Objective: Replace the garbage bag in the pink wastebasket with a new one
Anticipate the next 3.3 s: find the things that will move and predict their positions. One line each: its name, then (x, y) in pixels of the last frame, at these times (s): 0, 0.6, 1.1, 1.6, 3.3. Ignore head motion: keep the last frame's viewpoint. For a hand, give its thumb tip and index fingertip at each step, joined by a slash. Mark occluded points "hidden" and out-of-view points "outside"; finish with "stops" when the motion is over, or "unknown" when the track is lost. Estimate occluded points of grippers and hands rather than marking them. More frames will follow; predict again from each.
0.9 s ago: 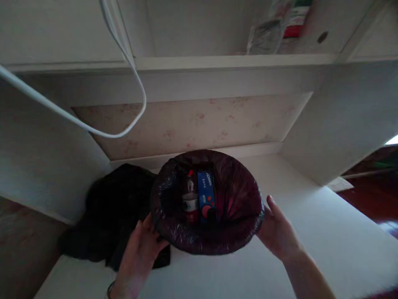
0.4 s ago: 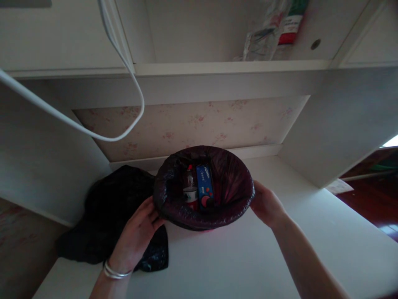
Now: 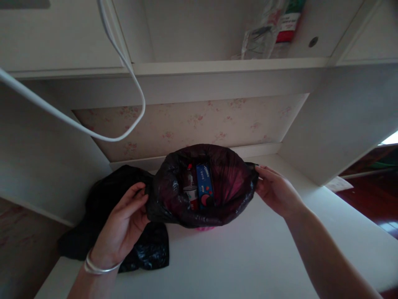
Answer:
filled black garbage bag: (201, 186) (203, 187) (204, 182) stops
left hand: (146, 198)/(142, 184) (146, 204)/(145, 194) (150, 203)/(149, 186) (170, 187)/(166, 174) (130, 160)/(133, 150)
right hand: (254, 168)/(257, 171) (262, 179)/(258, 170) (267, 172)/(263, 164) (237, 160)/(235, 155) (260, 140)/(257, 139)

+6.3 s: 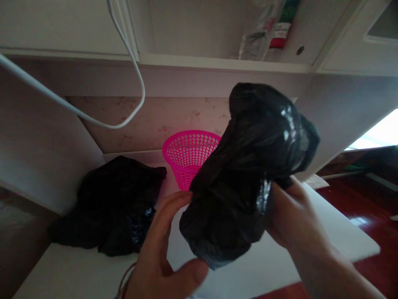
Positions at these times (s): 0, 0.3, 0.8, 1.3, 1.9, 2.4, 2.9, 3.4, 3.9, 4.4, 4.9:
filled black garbage bag: (243, 179) (209, 191) (195, 196) (206, 205) (204, 203) (202, 207) (206, 213) (208, 216) (212, 225) (209, 230) (214, 237)
left hand: (198, 261)/(185, 198) (196, 194)/(191, 172) (138, 172)/(137, 173) (113, 170)/(103, 162) (111, 169)/(104, 170) (134, 215)/(156, 169) (142, 167)/(146, 178) (158, 174)/(156, 174) (182, 176)/(186, 183) (210, 194)/(211, 200) (241, 213)/(240, 217)
right hand: (249, 172)/(236, 178) (206, 182)/(208, 190) (234, 185)/(231, 182) (300, 176)/(295, 167) (272, 192)/(280, 199) (285, 192)/(263, 168) (277, 159)/(274, 176) (282, 206)/(245, 166) (266, 180)/(260, 194) (218, 183)/(219, 191) (222, 183)/(218, 161)

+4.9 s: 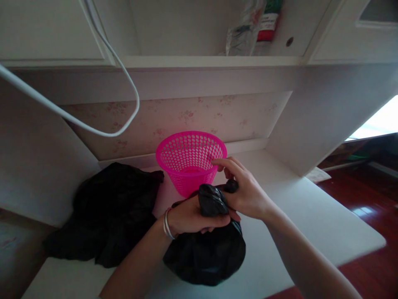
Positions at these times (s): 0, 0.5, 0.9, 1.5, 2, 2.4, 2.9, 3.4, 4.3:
filled black garbage bag: (208, 245) (207, 246) (209, 242) (207, 235) (197, 237) (195, 237) (199, 232) (196, 228) (225, 224)
left hand: (234, 217)/(235, 221) (226, 212)/(232, 196) (207, 214)/(219, 189) (198, 208)/(209, 203) (198, 199)/(199, 194) (202, 200)/(198, 194) (190, 197)/(198, 188) (167, 203)/(171, 193) (180, 223)/(186, 221)
right hand: (215, 186)/(210, 163) (212, 210)/(215, 206) (227, 181)/(225, 179) (215, 178)/(211, 170) (200, 220)/(201, 210) (198, 233)/(203, 195) (225, 201)/(220, 204) (241, 211)/(237, 211) (250, 185)/(245, 189)

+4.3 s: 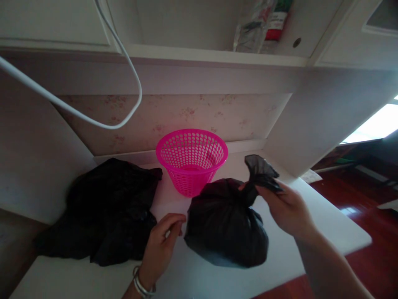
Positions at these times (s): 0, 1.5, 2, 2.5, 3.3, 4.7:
filled black garbage bag: (227, 223) (271, 193) stops
empty black garbage bag: (104, 213) (104, 213) (117, 206) (121, 231) (146, 235) (142, 245)
left hand: (181, 221)/(187, 220) (144, 175)/(144, 180) (154, 182)/(150, 183) (114, 267)/(128, 264) (117, 286)/(137, 246) (119, 183)/(119, 184)
right hand: (253, 184)/(248, 189) (293, 184)/(298, 182) (219, 235)/(217, 241) (174, 230)/(175, 206) (196, 246)/(197, 215) (218, 217)/(213, 213)

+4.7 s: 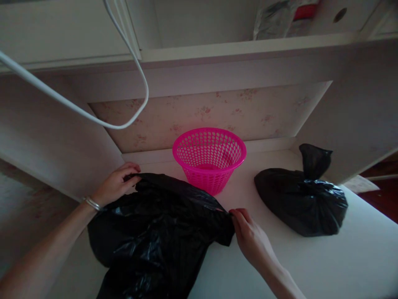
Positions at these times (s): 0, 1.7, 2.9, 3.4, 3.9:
empty black garbage bag: (159, 237) (183, 222) (178, 236) (172, 236) (189, 233)
left hand: (141, 178)/(141, 179) (136, 160)/(136, 159) (147, 178)/(143, 182) (147, 177)/(148, 170) (152, 198)/(142, 162)
right hand: (235, 220)/(229, 215) (270, 180)/(266, 177) (256, 217)/(255, 211) (246, 229)/(242, 223) (283, 204)/(285, 196)

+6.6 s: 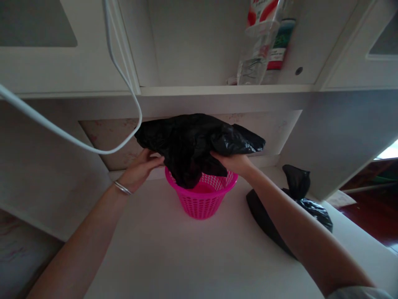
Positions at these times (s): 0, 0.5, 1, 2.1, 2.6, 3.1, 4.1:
empty black garbage bag: (196, 145) (199, 161) (199, 166) (195, 196) (193, 202) (193, 220) (197, 210)
left hand: (164, 157)/(164, 149) (156, 168)/(152, 164) (164, 174)/(163, 168) (117, 194)/(126, 192) (135, 186)/(138, 181) unknown
right hand: (208, 155)/(208, 145) (233, 161)/(231, 154) (246, 153)/(250, 158) (263, 182)/(256, 180) (258, 194)/(251, 186) (266, 234)/(261, 237) (235, 166)/(236, 170)

